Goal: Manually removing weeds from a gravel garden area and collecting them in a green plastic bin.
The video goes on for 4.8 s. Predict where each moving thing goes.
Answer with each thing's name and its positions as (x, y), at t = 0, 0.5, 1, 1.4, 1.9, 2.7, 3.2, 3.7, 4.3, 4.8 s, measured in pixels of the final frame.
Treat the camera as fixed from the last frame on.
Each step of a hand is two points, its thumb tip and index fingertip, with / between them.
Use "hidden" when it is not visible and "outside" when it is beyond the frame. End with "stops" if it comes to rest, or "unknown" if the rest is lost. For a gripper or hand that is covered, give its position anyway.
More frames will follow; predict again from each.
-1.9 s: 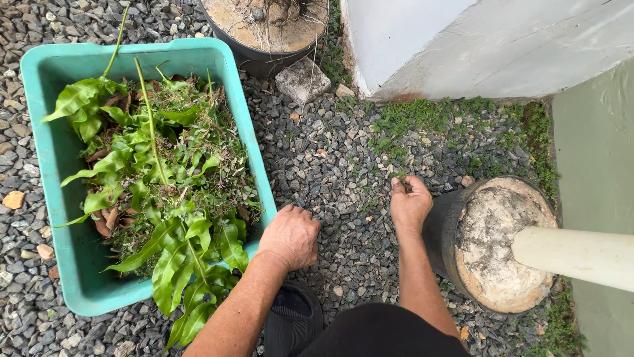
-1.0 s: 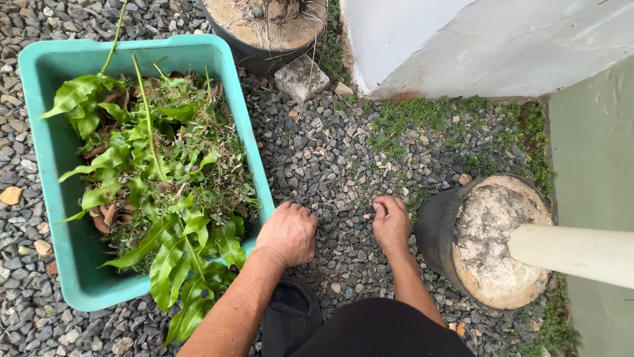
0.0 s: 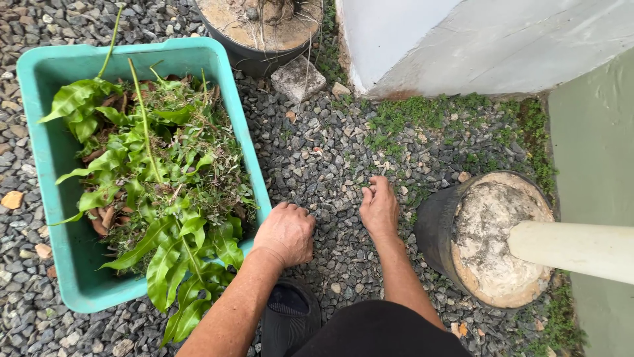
small bunch of weed sprigs: hidden (384, 187) (392, 190) (399, 193) (389, 182) (373, 163) (375, 156) hidden hidden hidden
right hand: (368, 188)/(372, 184) (374, 182)/(377, 184) (362, 189)/(364, 186) (391, 192)/(394, 186) (382, 207)/(382, 203) (372, 165)/(375, 155) (367, 158)/(367, 159) (347, 158)/(349, 157) (319, 160)/(317, 145) (364, 174)/(364, 173)

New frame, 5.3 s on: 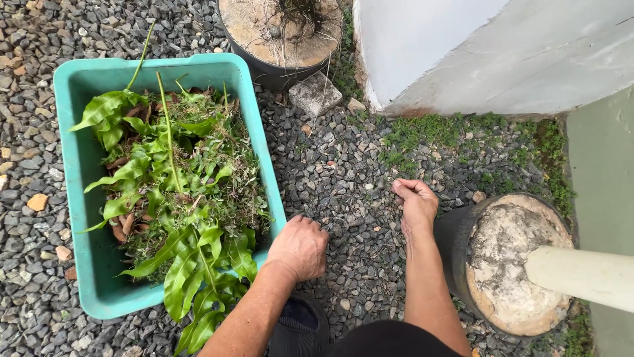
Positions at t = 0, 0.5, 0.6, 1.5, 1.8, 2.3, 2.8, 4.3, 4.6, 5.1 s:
right hand: (396, 184)/(399, 180) (376, 206)/(369, 190) (370, 200)/(367, 191) (409, 232)/(411, 215) (413, 240)/(416, 234) (397, 195)/(404, 190) (397, 177)/(412, 162) (402, 171)/(403, 170) (395, 171)/(397, 170) (370, 171)/(382, 157)

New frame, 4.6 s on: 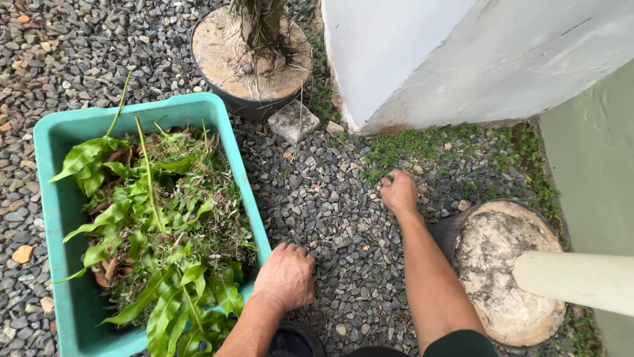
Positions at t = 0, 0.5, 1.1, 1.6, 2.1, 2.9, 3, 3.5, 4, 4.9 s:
small green weed clump: (373, 176) (373, 176) (370, 171) (410, 164) hidden hidden hidden hidden hidden hidden
green weed tuft with roots: hidden hidden hidden hidden hidden (387, 164) (416, 166) (372, 175) (400, 169) (374, 155)
right hand: (386, 181)/(388, 179) (359, 184)/(370, 168) (366, 177)/(370, 168) (403, 162)/(404, 160) (304, 187)/(307, 169) (394, 159)/(395, 159) (405, 158)/(404, 157) (366, 176)/(365, 173) (396, 168)/(397, 161) (363, 156)/(360, 153)

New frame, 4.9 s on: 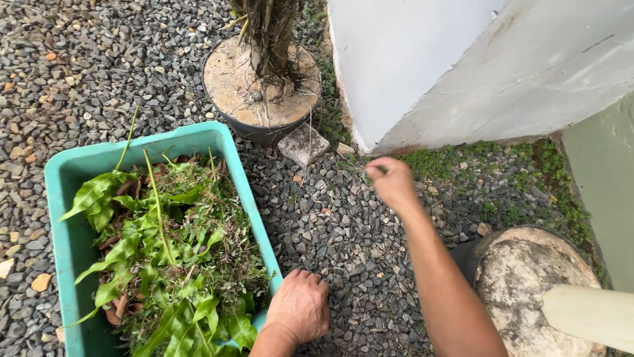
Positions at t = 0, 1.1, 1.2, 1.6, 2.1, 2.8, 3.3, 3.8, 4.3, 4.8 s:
green weed tuft with roots: (378, 170) hidden hidden hidden (261, 214) hidden hidden hidden hidden hidden
small leafy weed clump: hidden hidden hidden hidden (389, 159) (389, 159) (380, 163) (391, 169) (388, 172) (385, 175)
left hand: (322, 307)/(316, 300) (318, 305)/(312, 296) (310, 306)/(305, 296) (312, 300)/(305, 293) (309, 298)/(304, 292) (306, 299)/(301, 294) (302, 305)/(295, 302) (304, 307)/(299, 304) (301, 306)/(297, 303) (301, 304)/(294, 300)
right hand: (367, 172)/(364, 168) (359, 157)/(355, 157) (370, 148)/(370, 148) (354, 177)/(352, 169) (263, 208)/(262, 208) (350, 157)/(350, 159) (368, 170)/(389, 157) (390, 168)/(387, 166) (385, 182)/(393, 165) (390, 180)/(384, 175)

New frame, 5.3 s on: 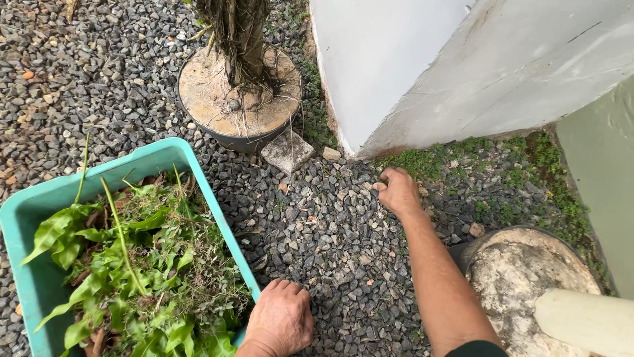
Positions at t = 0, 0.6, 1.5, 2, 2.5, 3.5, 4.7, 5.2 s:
small leafy weed clump: (384, 180) (404, 173) hidden hidden hidden hidden hidden hidden
left hand: (306, 312)/(300, 310) (306, 312)/(299, 312) (310, 311)/(306, 304) (307, 306)/(304, 302) (307, 302)/(301, 303) (309, 302)/(304, 305) (317, 303)/(314, 303) (317, 298)/(319, 290)
right hand: (378, 186)/(382, 182) (396, 180)/(396, 175) (242, 301)/(238, 294) (396, 231)/(404, 219) (412, 251)/(413, 228) (412, 214)/(416, 205) (492, 173)/(497, 174) (478, 181)/(488, 182)

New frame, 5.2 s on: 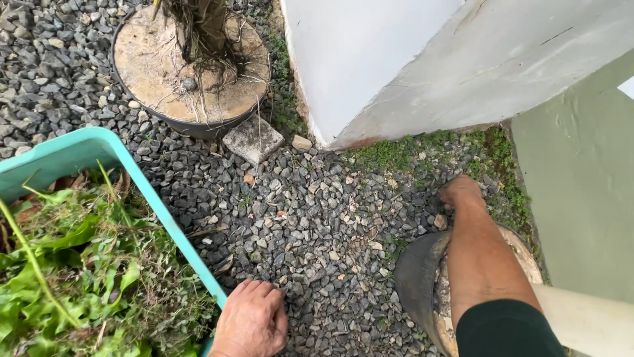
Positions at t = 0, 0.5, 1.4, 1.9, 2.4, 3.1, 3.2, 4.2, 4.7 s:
handful of small green weeds: hidden hidden (426, 155) (401, 152) (398, 153) (368, 155) (369, 156) (393, 162) hidden
right hand: (440, 194)/(448, 196) (417, 193)/(415, 190) (417, 161)/(416, 152) (402, 154)/(402, 148) (393, 159)/(402, 151) (369, 160)/(374, 152) (370, 160)/(372, 152) (385, 161)/(388, 155) (181, 298)/(171, 291)

